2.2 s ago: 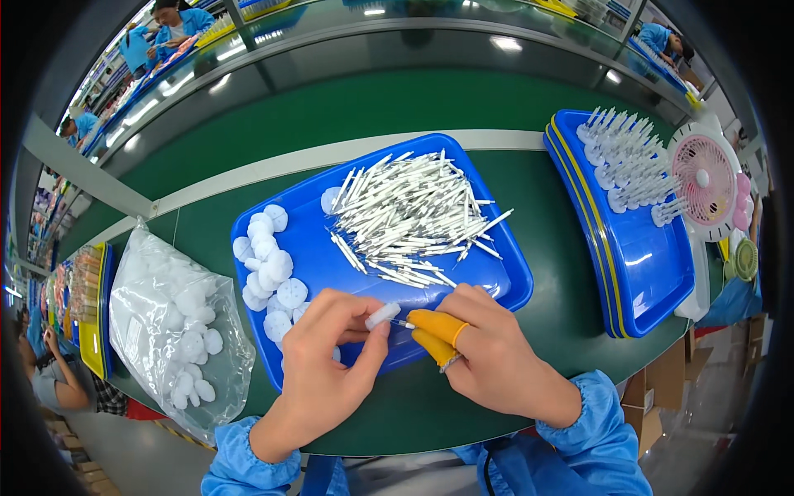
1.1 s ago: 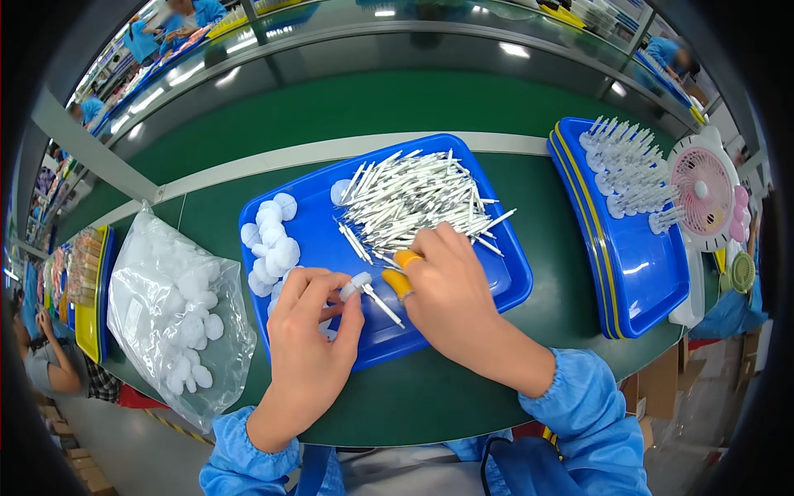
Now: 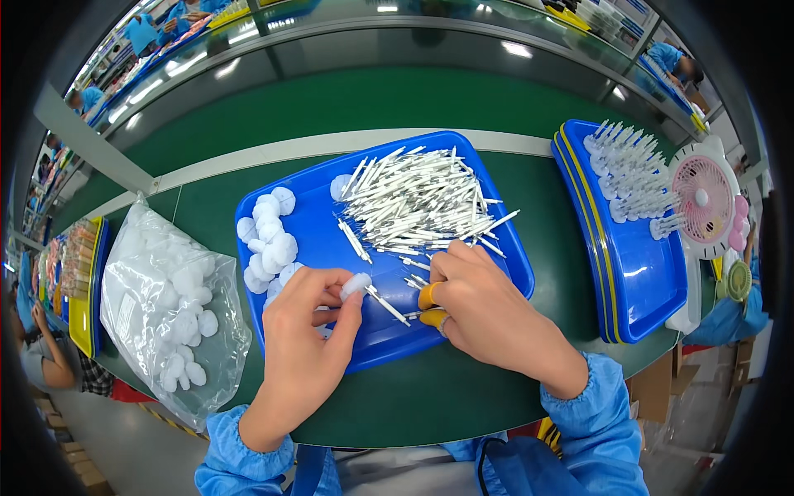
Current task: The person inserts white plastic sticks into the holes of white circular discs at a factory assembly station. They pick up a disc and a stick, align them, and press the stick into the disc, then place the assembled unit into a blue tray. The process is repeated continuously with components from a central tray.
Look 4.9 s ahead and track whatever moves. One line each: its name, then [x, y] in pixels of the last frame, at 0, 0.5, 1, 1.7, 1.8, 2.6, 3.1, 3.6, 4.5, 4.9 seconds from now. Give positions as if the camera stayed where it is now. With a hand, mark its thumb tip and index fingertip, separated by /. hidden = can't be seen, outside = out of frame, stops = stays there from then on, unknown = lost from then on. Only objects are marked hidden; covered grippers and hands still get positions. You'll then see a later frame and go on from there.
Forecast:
white plastic disc: [355, 285] [385, 306] [387, 309] [377, 299] [380, 302] [378, 298] [386, 309] [391, 320] [370, 294] [371, 295]
white plastic stick: [388, 306] [418, 348] [410, 338] [401, 326] [404, 328] [399, 335] [415, 330] [407, 331] [392, 334] [393, 334]
white plastic stick: [417, 315] [403, 326] [404, 317] [407, 323] [408, 326] [405, 330] [413, 317] [408, 320] [400, 325] [400, 325]
white plastic stick: hidden hidden hidden [451, 289] [453, 288] [420, 321] [413, 311] [405, 326] [406, 317] [408, 316]
left hand: [354, 296]/[350, 284] [385, 320]/[384, 302] [383, 322]/[379, 312] [373, 309]/[372, 296] [375, 310]/[375, 299] [379, 311]/[378, 296] [387, 322]/[379, 309] [386, 334]/[384, 319] [370, 306]/[362, 295] [372, 305]/[362, 296]
right hand: [450, 319]/[431, 304] [440, 356]/[415, 327] [431, 355]/[412, 320] [483, 297]/[475, 281] [478, 299]/[468, 285] [454, 360]/[427, 320] [449, 347]/[424, 313] [435, 365]/[425, 338] [456, 303]/[450, 287] [459, 304]/[451, 288]

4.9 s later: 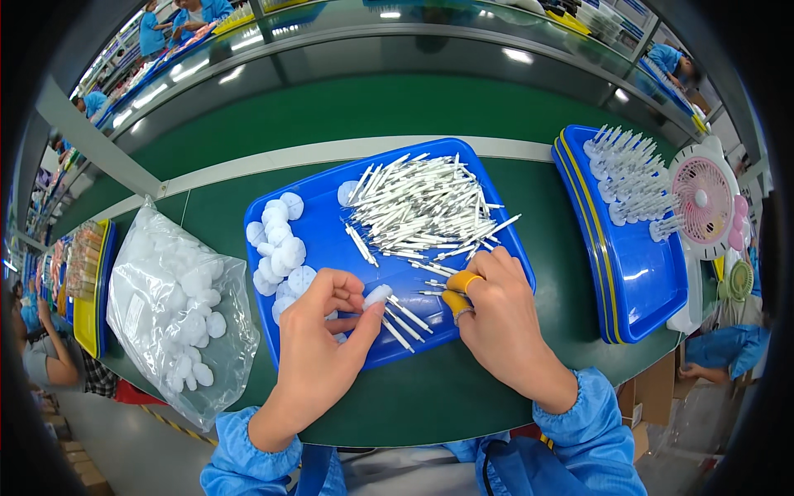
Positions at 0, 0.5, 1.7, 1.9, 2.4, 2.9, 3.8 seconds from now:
white plastic disc: [377, 296] [383, 303] [393, 307] [395, 299] [395, 307] [396, 306] [411, 321]
white plastic stick: [413, 317] [414, 337] hidden hidden hidden hidden hidden
white plastic stick: [435, 293] [410, 322] [405, 313] hidden hidden hidden hidden
left hand: [378, 306]/[368, 298] [381, 316]/[378, 302] [394, 326]/[384, 304] [399, 325]/[386, 282] [403, 335]/[383, 270] [402, 333]/[384, 272] [408, 348]/[399, 280]
right hand: [463, 306]/[455, 291] [444, 347]/[418, 318] [432, 345]/[413, 316] [446, 341]/[422, 302] [452, 356]/[414, 315] [452, 362]/[418, 327] [455, 347]/[421, 312]

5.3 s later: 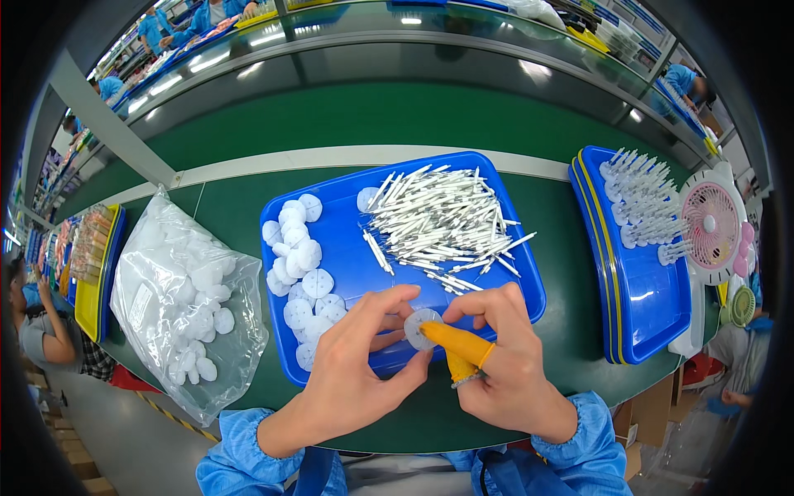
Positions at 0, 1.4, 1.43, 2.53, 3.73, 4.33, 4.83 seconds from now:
white plastic disc: [423, 329] [419, 324] [419, 325] [480, 340] hidden hidden hidden
white plastic disc: hidden hidden hidden hidden [329, 319] [367, 293] [411, 316]
white plastic disc: hidden hidden hidden hidden hidden [333, 317] [359, 266]
white plastic stick: hidden hidden hidden hidden [450, 292] [429, 324] [432, 327]
left hand: [425, 357]/[417, 290] [416, 353]/[407, 286] [416, 354]/[409, 288] [419, 367]/[403, 289] [332, 331]/[323, 305] [363, 311]/[363, 289] [405, 329]/[405, 304]
right hand: [467, 366]/[430, 332] [470, 366]/[452, 339] [470, 365]/[452, 339] [504, 349]/[508, 324] [471, 306]/[468, 298] [451, 349]/[432, 317] [459, 361]/[438, 319]

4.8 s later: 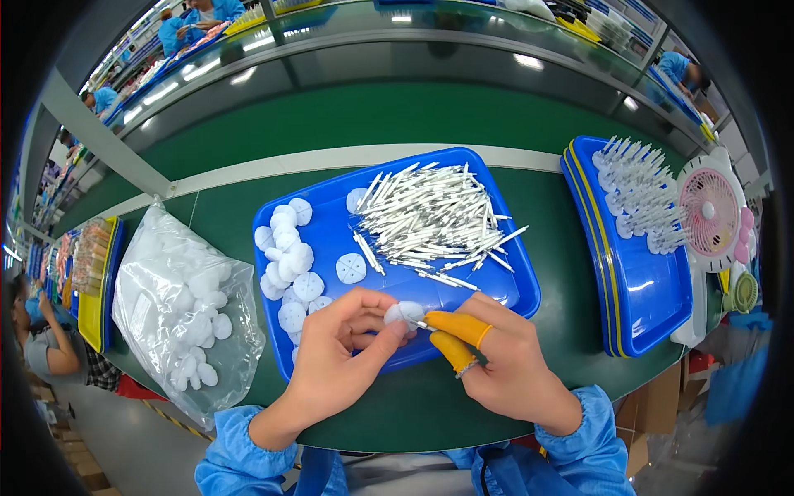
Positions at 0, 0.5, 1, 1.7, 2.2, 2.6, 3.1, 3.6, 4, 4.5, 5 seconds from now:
white plastic disc: [404, 315] [406, 322] [401, 317] [403, 328] [387, 310] [400, 318] [399, 318] [399, 328] [381, 305] [392, 316] [398, 318]
white plastic stick: [426, 326] [424, 328] [427, 325] [413, 333] [412, 336] [422, 353] [429, 337] [416, 332] [405, 328] [413, 353] [414, 346]
white plastic stick: hidden hidden hidden hidden [443, 297] [419, 336] [424, 324] [414, 332] [409, 328] [421, 350] [420, 344]
white plastic stick: hidden hidden hidden hidden [431, 301] [431, 301] [431, 301] [431, 301] [425, 301] [410, 335] [412, 323]
left hand: [399, 329]/[398, 304] [403, 334]/[407, 315] [401, 330]/[399, 311] [405, 345]/[401, 328] [389, 321]/[388, 307] [397, 331]/[399, 311] [397, 330]/[393, 317] [401, 340]/[395, 326] [379, 317]/[378, 302] [391, 328]/[390, 312] [397, 330]/[391, 318]
right hand: [454, 359]/[431, 318] [452, 363]/[431, 325] [456, 361]/[443, 333] [433, 364]/[420, 337] [472, 314]/[459, 294] [457, 367]/[432, 335] [459, 359]/[438, 325] [443, 369]/[433, 345] [451, 321]/[445, 305] [450, 367]/[424, 332] [443, 359]/[427, 335]

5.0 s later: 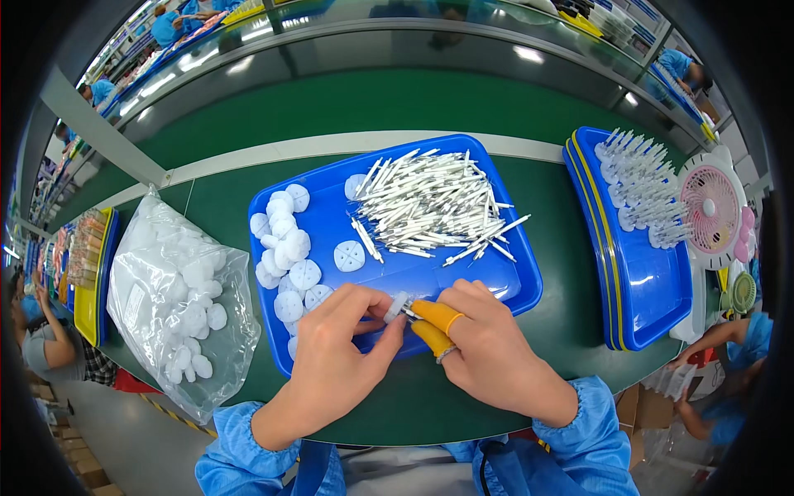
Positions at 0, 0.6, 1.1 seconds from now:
left hand: [396, 320]/[389, 307] [387, 316]/[384, 300] [383, 310]/[379, 297]
right hand: [443, 350]/[427, 325] [436, 328]/[426, 317] [454, 324]/[432, 291]

